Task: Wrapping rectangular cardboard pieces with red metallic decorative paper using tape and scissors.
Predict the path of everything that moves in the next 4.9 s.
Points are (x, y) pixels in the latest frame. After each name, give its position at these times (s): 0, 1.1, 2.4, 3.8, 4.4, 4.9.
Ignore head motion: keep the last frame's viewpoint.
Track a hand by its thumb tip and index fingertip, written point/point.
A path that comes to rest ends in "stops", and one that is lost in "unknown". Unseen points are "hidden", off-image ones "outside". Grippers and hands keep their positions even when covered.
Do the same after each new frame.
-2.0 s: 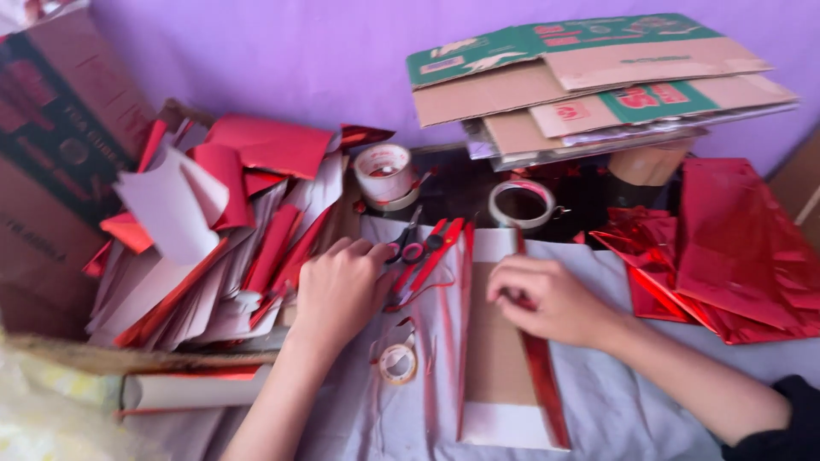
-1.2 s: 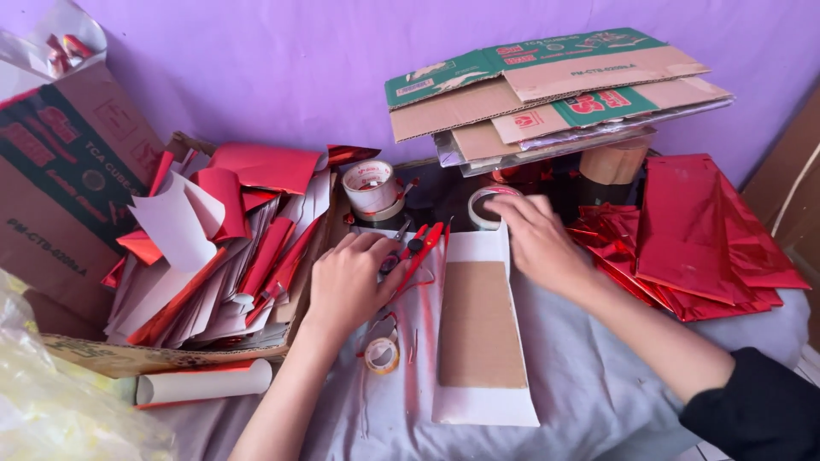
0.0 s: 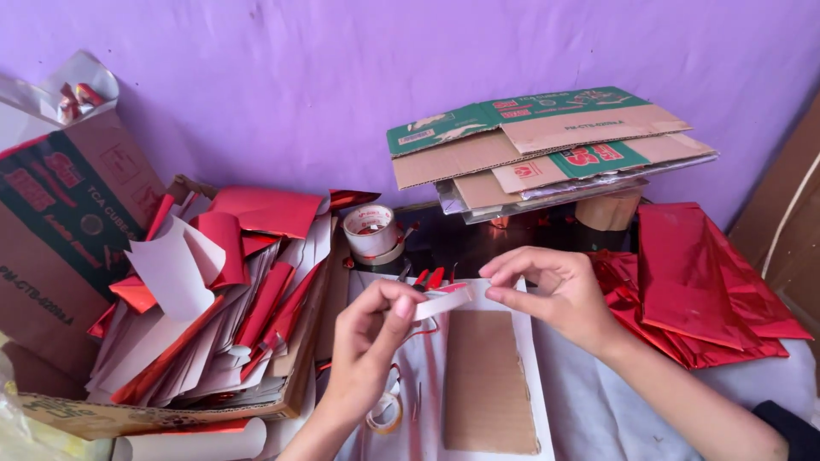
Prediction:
thin white tape roll: (441, 301) (451, 298) (450, 303) (492, 368) (465, 368) (468, 369)
left hand: (409, 304)/(426, 306) (459, 350)/(460, 337) (459, 358)/(460, 345) (480, 347)/(473, 310) (455, 336)/(456, 322) (452, 340)/(450, 329)
right hand: (497, 298)/(497, 290) (490, 332)/(502, 308) (552, 284)/(520, 276) (485, 326)/(487, 332) (481, 378)/(480, 337) (461, 362)/(491, 333)

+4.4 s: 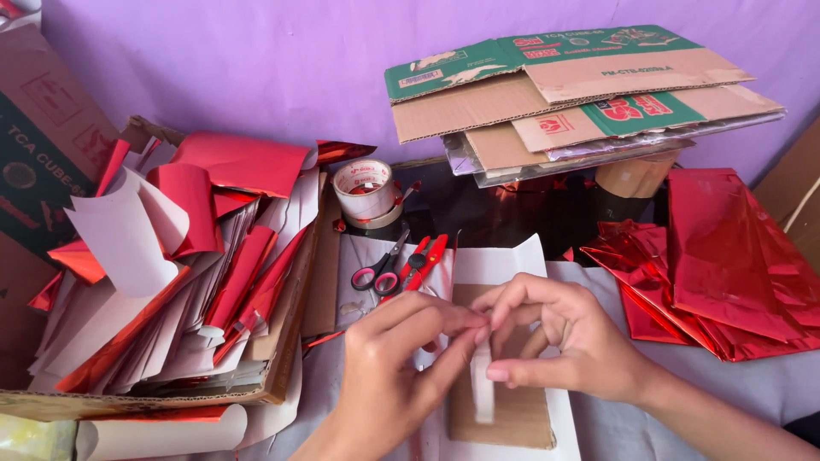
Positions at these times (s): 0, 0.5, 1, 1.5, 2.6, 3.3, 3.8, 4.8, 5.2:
left hand: (475, 338)/(477, 323) (474, 350)/(475, 338) (473, 357)/(497, 322) (481, 354)/(486, 334) (459, 349)/(462, 335) (463, 333)/(461, 326) (471, 346)/(471, 341) (393, 282)/(395, 251) (379, 277)/(365, 270)
right hand: (499, 380)/(499, 333) (476, 362)/(514, 330) (487, 356)/(494, 328) (484, 382)/(493, 343) (494, 369)/(476, 340) (498, 374)/(527, 352) (489, 365)/(520, 342) (498, 352)/(487, 320) (509, 343)/(491, 307)

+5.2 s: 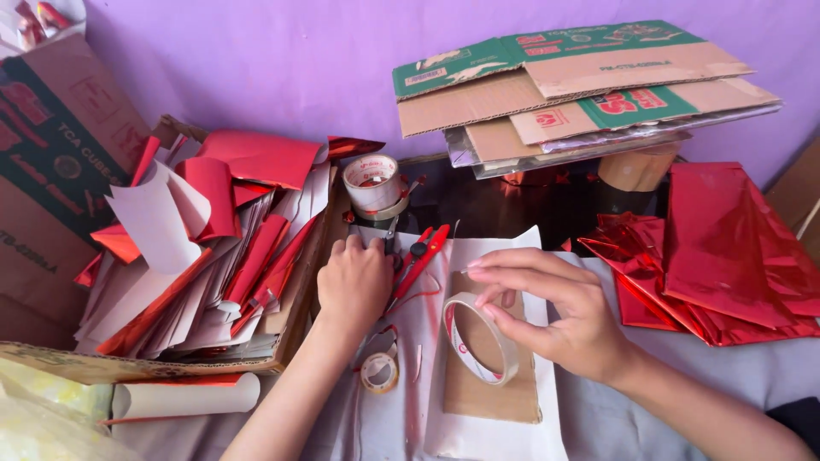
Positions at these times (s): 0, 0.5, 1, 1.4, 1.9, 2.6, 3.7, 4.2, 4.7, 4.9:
thin white tape roll: (480, 338) (486, 346) (481, 338) (486, 327) (486, 329) (486, 316) (497, 317) (503, 313) (499, 314) (500, 291)
black and pink scissors: (388, 243) (385, 246) (418, 278) (417, 274) (440, 288) (438, 298) (448, 302) (453, 298) (472, 284) (470, 270)
left hand: (383, 261)/(370, 254) (370, 263)/(368, 236) (376, 315)/(419, 243) (372, 314)/(408, 245) (391, 310)/(427, 259) (394, 322)/(423, 250) (407, 320)/(425, 257) (410, 310)/(425, 246) (439, 270)/(438, 262) (439, 262)/(432, 259)
right hand: (493, 313)/(475, 279) (495, 304)/(484, 272) (497, 308)/(483, 266) (499, 305)/(487, 263) (493, 309)/(483, 271) (498, 295)/(501, 250) (503, 291)/(494, 250) (509, 286)/(506, 242) (507, 286)/(502, 237) (508, 277)/(509, 221)

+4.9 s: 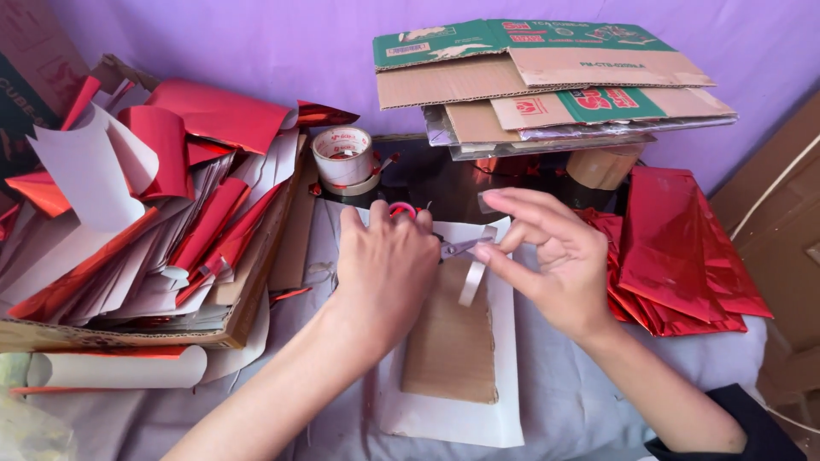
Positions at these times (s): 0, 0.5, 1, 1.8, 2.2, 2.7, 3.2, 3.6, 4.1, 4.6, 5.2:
thin white tape roll: (475, 271) (474, 296) (487, 258) (455, 255) (465, 173) (465, 173) (465, 173) (465, 173) hidden hidden hidden
black and pink scissors: (446, 250) (451, 245) (449, 246) (429, 254) (441, 257) (443, 260) (365, 230) (353, 227) stops
red metallic wrapping sheet with white backing: (451, 332) (451, 332) (451, 332) (451, 332) (451, 332) (451, 332) (451, 332) (451, 332) (451, 332) (475, 324) (471, 332)
left hand: (415, 240)/(407, 237) (405, 243)/(428, 197) (401, 238)/(403, 238) (388, 283)/(415, 206) (390, 276)/(409, 241) (393, 271)/(409, 243) (346, 255)/(327, 228) (433, 233)/(425, 201) (457, 224)/(457, 218) (406, 254)/(411, 255) (435, 271)/(437, 275)
right hand: (485, 258)/(491, 201) (501, 239)/(514, 180) (521, 226)/(537, 164) (499, 255)/(520, 164) (486, 266)/(491, 191) (484, 274)/(484, 200) (504, 254)/(510, 166) (512, 246)/(501, 164) (512, 244)/(494, 168) (533, 291)/(526, 157) (490, 309)/(478, 210)

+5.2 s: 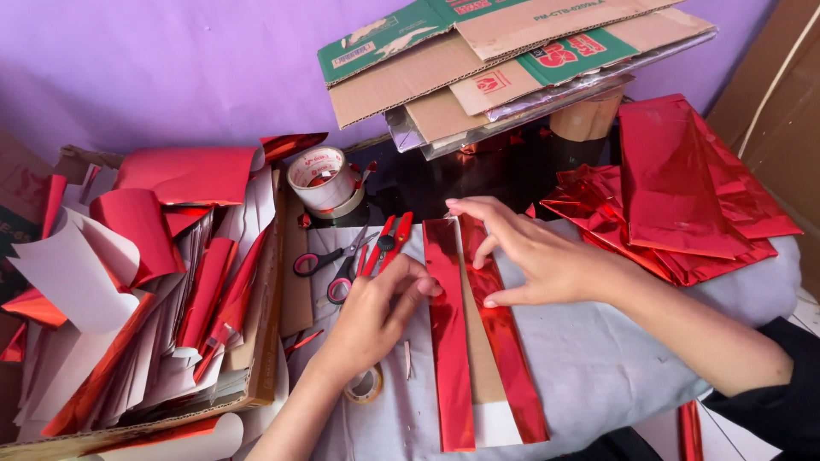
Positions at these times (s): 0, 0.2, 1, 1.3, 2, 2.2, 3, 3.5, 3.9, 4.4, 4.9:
left hand: (426, 284)/(429, 286) (442, 285)/(443, 288) (459, 261)/(458, 272) (459, 260)/(459, 272) (455, 265)/(462, 275) (460, 265)/(465, 272) (437, 282)/(448, 263) (459, 266)/(444, 256) (428, 241)/(422, 219) (427, 243)/(427, 235) (420, 312)/(414, 312)
right hand: (492, 304)/(453, 210) (492, 301)/(450, 211) (482, 314)/(450, 199) (479, 318)/(448, 201) (477, 321)/(445, 205) (477, 321)/(445, 205) (475, 324)/(444, 211) (477, 325)/(450, 199) (484, 309)/(457, 181) (481, 288)/(456, 188) (496, 335)/(478, 275)

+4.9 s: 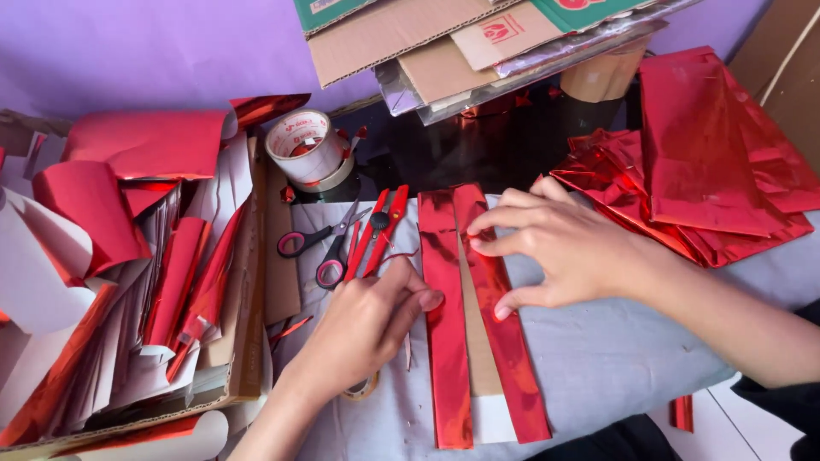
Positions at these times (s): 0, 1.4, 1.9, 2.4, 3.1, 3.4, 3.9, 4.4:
left hand: (423, 300)/(416, 300) (455, 329)/(444, 299) (466, 290)/(459, 263) (452, 293)/(459, 284) (467, 347)/(474, 348) (476, 354)/(473, 350) (481, 342)/(465, 328) (424, 292)/(416, 276)
right hand: (505, 320)/(484, 255) (502, 329)/(495, 306) (549, 256)/(463, 200) (540, 283)/(457, 225) (506, 388)/(500, 323) (506, 388)/(497, 318) (508, 384)/(488, 310) (505, 241)/(508, 228)

